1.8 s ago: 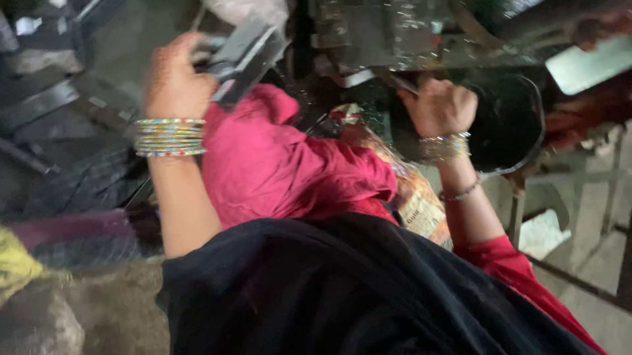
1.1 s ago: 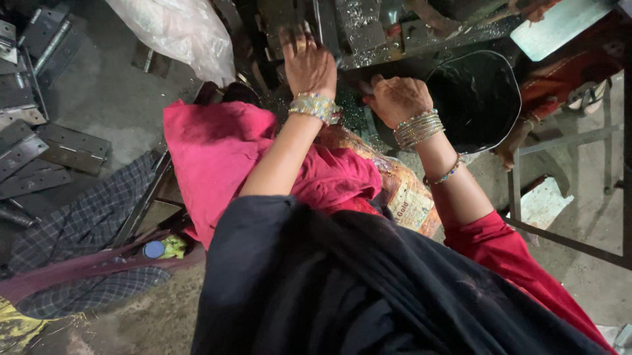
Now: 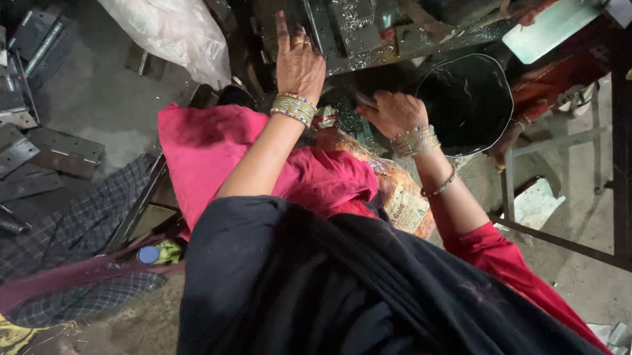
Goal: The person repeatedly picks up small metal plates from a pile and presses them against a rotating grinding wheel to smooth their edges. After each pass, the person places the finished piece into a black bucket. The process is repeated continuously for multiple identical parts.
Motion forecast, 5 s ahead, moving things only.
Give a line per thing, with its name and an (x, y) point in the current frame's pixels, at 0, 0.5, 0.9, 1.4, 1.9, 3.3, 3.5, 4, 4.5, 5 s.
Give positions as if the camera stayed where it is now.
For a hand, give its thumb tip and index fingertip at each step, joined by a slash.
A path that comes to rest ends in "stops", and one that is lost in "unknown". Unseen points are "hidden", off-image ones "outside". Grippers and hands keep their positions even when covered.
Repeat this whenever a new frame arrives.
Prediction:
bent metal press lever: (357, 97) (358, 101) (351, 109) (354, 105) (352, 105) (359, 92) (356, 89) (352, 93) (355, 96) (356, 103)
steel hinge: (306, 24) (308, 27) (302, 29) (294, 9) outside (306, 41) (312, 33) (310, 32) (309, 25) (307, 15)
left hand: (317, 58)/(309, 53) (319, 56)/(306, 42) (313, 51)/(307, 38) (303, 26)/(297, 22) (302, 17)/(294, 9) (324, 84)/(320, 66) (317, 57)/(310, 38) (321, 62)/(309, 52) (321, 48)/(308, 38) (315, 35)/(303, 17)
right hand: (361, 115)/(382, 113) (361, 119)/(380, 119) (361, 127)/(376, 126) (362, 127)/(375, 126) (365, 130)/(376, 130) (372, 64)/(384, 72) (368, 78)/(380, 80) (371, 104)/(374, 96) (369, 104)/(386, 109) (368, 114)/(379, 118)

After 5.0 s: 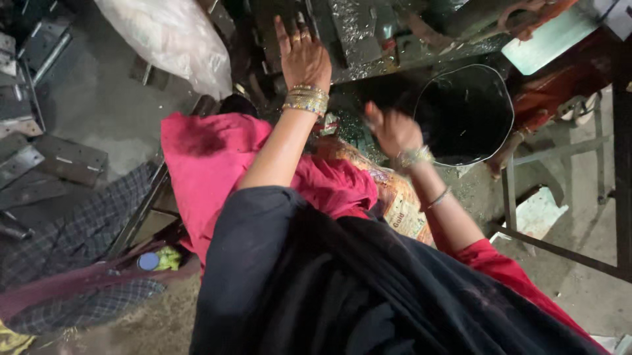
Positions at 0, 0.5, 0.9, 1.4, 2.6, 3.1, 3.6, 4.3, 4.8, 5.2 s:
bent metal press lever: (357, 111) (353, 119) (359, 106) (360, 97) (348, 93) (347, 97) (352, 110) (348, 116) (348, 117) (351, 120)
steel hinge: (310, 26) (298, 12) (301, 16) (152, 87) hidden hidden hidden hidden hidden hidden
steel hinge: hidden hidden hidden hidden (218, 100) (312, 49) (309, 47) (306, 39) (303, 28) (298, 16)
left hand: (318, 45)/(306, 27) (305, 15)/outside (313, 33)/(309, 27) (168, 92)/(158, 95) (189, 105)/(191, 83) (320, 83)/(317, 67) (316, 78)/(311, 59) (312, 62)/(305, 39) (309, 45)/(305, 33) (302, 25)/(296, 2)
right hand: (369, 123)/(380, 127) (366, 129)/(379, 136) (374, 104)/(389, 102) (386, 62)/(389, 76) (360, 74)/(380, 81) (358, 91)/(375, 94) (368, 111)/(377, 120) (361, 130)/(371, 128) (362, 131)/(376, 142) (359, 131)/(368, 144)

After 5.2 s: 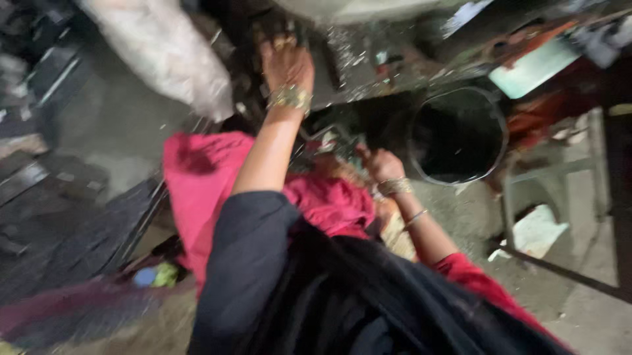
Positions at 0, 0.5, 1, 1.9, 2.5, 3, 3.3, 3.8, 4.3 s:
bent metal press lever: (350, 139) (359, 126) (362, 124) (355, 134) (346, 134) (348, 138) (347, 126) (349, 134) (367, 112)
steel hinge: (298, 41) (323, 88) (331, 60) (310, 68) (305, 59) (304, 57) (296, 49) (316, 70) (283, 103)
left hand: (302, 50)/(297, 28) (320, 117)/(316, 96) (336, 80)/(331, 74) (318, 97)/(309, 92) (313, 86)/(305, 68) (307, 71)/(302, 58) (302, 59)/(294, 49) (306, 70)/(301, 55) (280, 108)/(274, 87)
right hand: (357, 150)/(366, 162) (377, 90)/(375, 100) (380, 92)/(381, 105) (364, 138)/(369, 136) (358, 147)/(377, 157) (359, 150)/(372, 159) (364, 136)/(375, 141) (360, 135)/(376, 141) (392, 93)/(403, 104)

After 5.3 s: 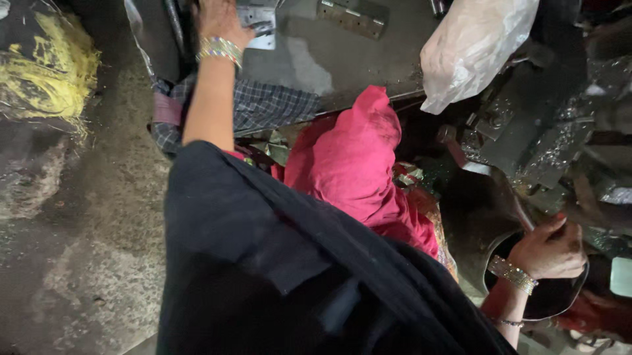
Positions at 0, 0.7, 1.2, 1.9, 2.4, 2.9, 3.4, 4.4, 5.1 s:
bent metal press lever: (513, 202) (503, 199) (500, 189) (495, 191) (496, 201) (485, 195) (478, 197) (455, 205) (449, 205)
steel hinge: (257, 27) (311, 77) (311, 77) hidden hidden hidden hidden hidden hidden
steel hinge: hidden hidden (294, 26) (354, 70) (488, 154) (502, 121) (481, 134) (490, 126) (498, 119)
left hand: (255, 27)/outside outside (304, 41)/(297, 36) (340, 62)/(351, 49) (474, 185)/(473, 176) (485, 150)/(489, 130) (470, 152)/(474, 132) (481, 141)/(483, 128) (494, 131)/(504, 112)
right hand: (564, 216)/(553, 228) (547, 221)/(536, 227) (540, 211)/(534, 217) (523, 205)/(519, 214) (498, 205)/(506, 212) (480, 203)/(492, 206) (471, 212)/(487, 213) (449, 220)/(458, 230) (443, 219)/(450, 228)

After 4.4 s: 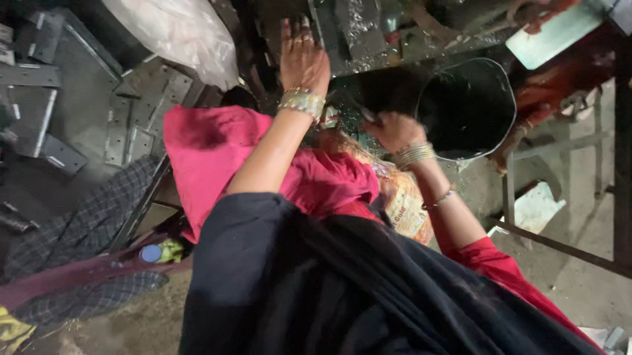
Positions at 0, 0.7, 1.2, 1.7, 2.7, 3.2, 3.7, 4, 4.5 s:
bent metal press lever: (361, 111) (358, 116) (355, 114) (359, 90) (338, 88) (332, 86) (335, 90) (333, 89) (352, 82)
steel hinge: (316, 30) (312, 19) outside (332, 47) (301, 38) (308, 42) (308, 38) (313, 37) (314, 22)
left hand: (321, 48)/(315, 35) (319, 32)/(312, 9) (305, 5)/outside (326, 78)/(323, 54) (315, 67)/(307, 33) (317, 72)/(305, 47) (312, 67)/(306, 50) (311, 63)/(306, 63) (319, 48)/(309, 30)
right hand: (366, 128)/(383, 128) (362, 131)/(377, 132) (361, 133)/(376, 135) (368, 70)/(383, 68) (353, 93)/(362, 92) (350, 86)/(361, 88) (344, 100)/(363, 98) (354, 103)/(358, 106) (350, 103)/(367, 88)

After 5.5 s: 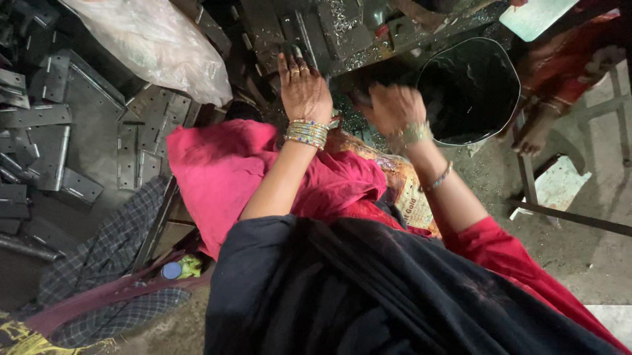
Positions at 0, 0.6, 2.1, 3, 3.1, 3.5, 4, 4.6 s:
bent metal press lever: (357, 97) (357, 115) (360, 111) (348, 82) (350, 82) (360, 83) (356, 81) (347, 78)
steel hinge: (306, 41) (302, 33) (294, 19) (289, 7) (288, 24) (214, 85) hidden hidden
left hand: (323, 78)/(304, 57) (314, 55)/(300, 33) (300, 36)/(291, 23) (298, 28)/(288, 13) (295, 36)/(283, 13) (204, 95)/(198, 84) (112, 85)/(106, 88) (95, 117)/(80, 94)
right hand: (362, 115)/(380, 108) (359, 129)/(377, 132) (359, 124)/(376, 124) (359, 72)/(377, 61) (362, 65)/(380, 51) (377, 55)/(391, 57) (375, 55)/(392, 58) (356, 63)/(373, 63)

